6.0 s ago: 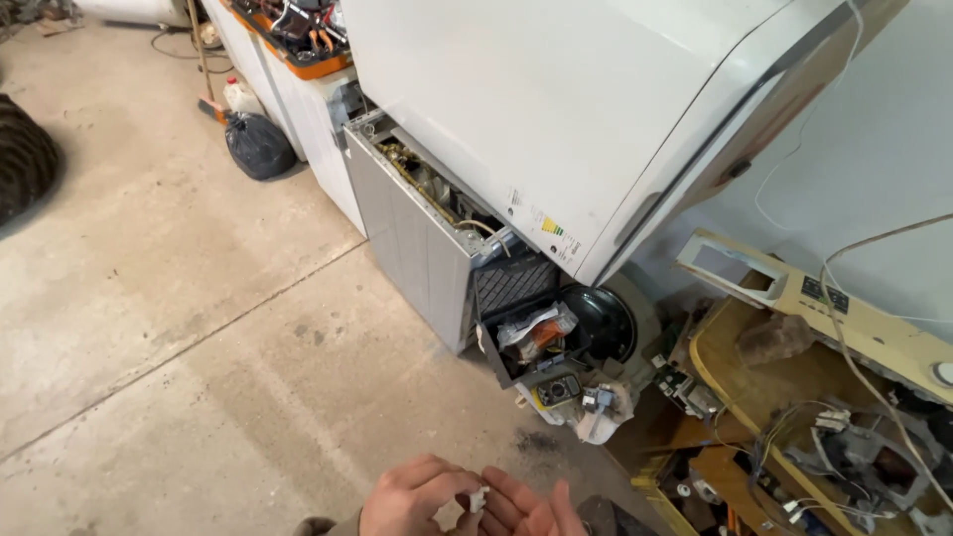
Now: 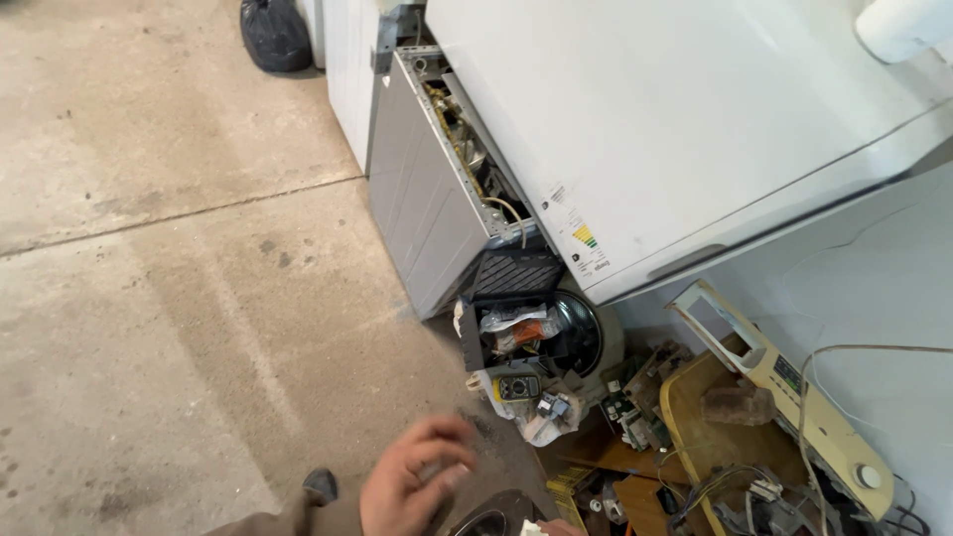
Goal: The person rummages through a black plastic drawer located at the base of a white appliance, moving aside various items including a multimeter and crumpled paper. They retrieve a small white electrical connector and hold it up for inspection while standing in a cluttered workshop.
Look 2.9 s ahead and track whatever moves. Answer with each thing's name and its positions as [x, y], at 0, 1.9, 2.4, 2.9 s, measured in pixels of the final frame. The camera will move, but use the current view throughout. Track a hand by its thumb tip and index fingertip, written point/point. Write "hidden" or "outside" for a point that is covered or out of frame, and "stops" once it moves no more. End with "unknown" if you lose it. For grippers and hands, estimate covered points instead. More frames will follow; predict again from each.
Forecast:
small white electrical connector: [532, 529] hidden hidden [499, 525]
left hand: [463, 484]/[468, 474] [489, 526]/[498, 520] [488, 523]/[499, 502] [490, 525]/[499, 505]

